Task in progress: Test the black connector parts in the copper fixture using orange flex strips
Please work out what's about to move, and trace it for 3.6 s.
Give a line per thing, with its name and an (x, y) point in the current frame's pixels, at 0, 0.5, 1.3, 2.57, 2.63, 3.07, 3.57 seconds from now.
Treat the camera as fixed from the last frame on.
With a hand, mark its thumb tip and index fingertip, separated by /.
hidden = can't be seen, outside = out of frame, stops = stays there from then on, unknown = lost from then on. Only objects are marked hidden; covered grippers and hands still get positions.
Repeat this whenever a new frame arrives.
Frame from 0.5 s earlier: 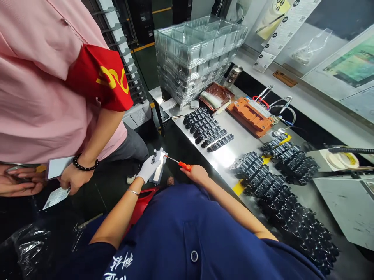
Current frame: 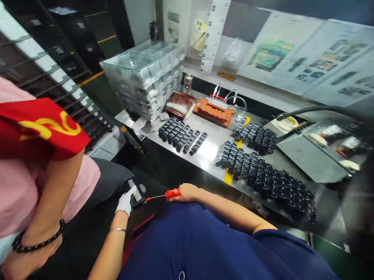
orange air blow gun: (171, 194) (206, 182) hidden (181, 191) (180, 192) (182, 185) (178, 184)
black plastic connector part: (135, 192) (168, 174) (208, 123) hidden hidden hidden hidden
black plastic connector part: hidden hidden hidden (137, 200) (136, 199) (143, 193) (147, 181)
left hand: (138, 184)/(139, 185) (170, 173)/(168, 169) (225, 136)/(223, 131) (138, 191)/(140, 197) (137, 191)/(140, 197) (145, 193)/(143, 192) (148, 175)/(148, 177)
right hand: (169, 201)/(180, 198) (205, 188)/(211, 189) unknown

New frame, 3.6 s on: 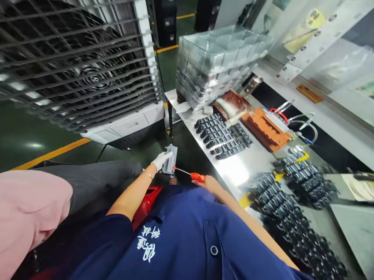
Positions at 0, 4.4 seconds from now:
left hand: (173, 154)/(172, 156) (174, 164)/(173, 166)
right hand: (192, 181)/(200, 186) (199, 184)/(207, 191)

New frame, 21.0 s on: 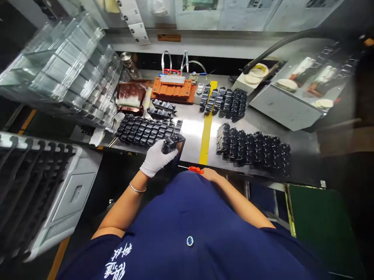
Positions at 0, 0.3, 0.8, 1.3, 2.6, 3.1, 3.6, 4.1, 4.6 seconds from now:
orange air blow gun: (195, 170) (208, 169) (219, 173) (216, 173) (162, 182) (166, 180) (160, 183) (157, 181) (153, 186)
black plastic connector part: (174, 148) (192, 140) (184, 136) stops
black plastic connector part: (220, 139) (220, 139) (215, 144) (209, 149) hidden hidden (127, 192) (131, 190) (130, 182)
left hand: (176, 151)/(171, 146) (199, 136)/(194, 133) (225, 132)/(219, 128) (219, 148)/(215, 141) unknown
right hand: (194, 175)/(201, 180) (206, 171)/(213, 180) (218, 175)/(220, 183) (215, 175)/(220, 182) (159, 188)/(173, 185) (165, 187)/(177, 184) (158, 189)/(171, 184) (154, 189)/(169, 183) (150, 194)/(166, 187)

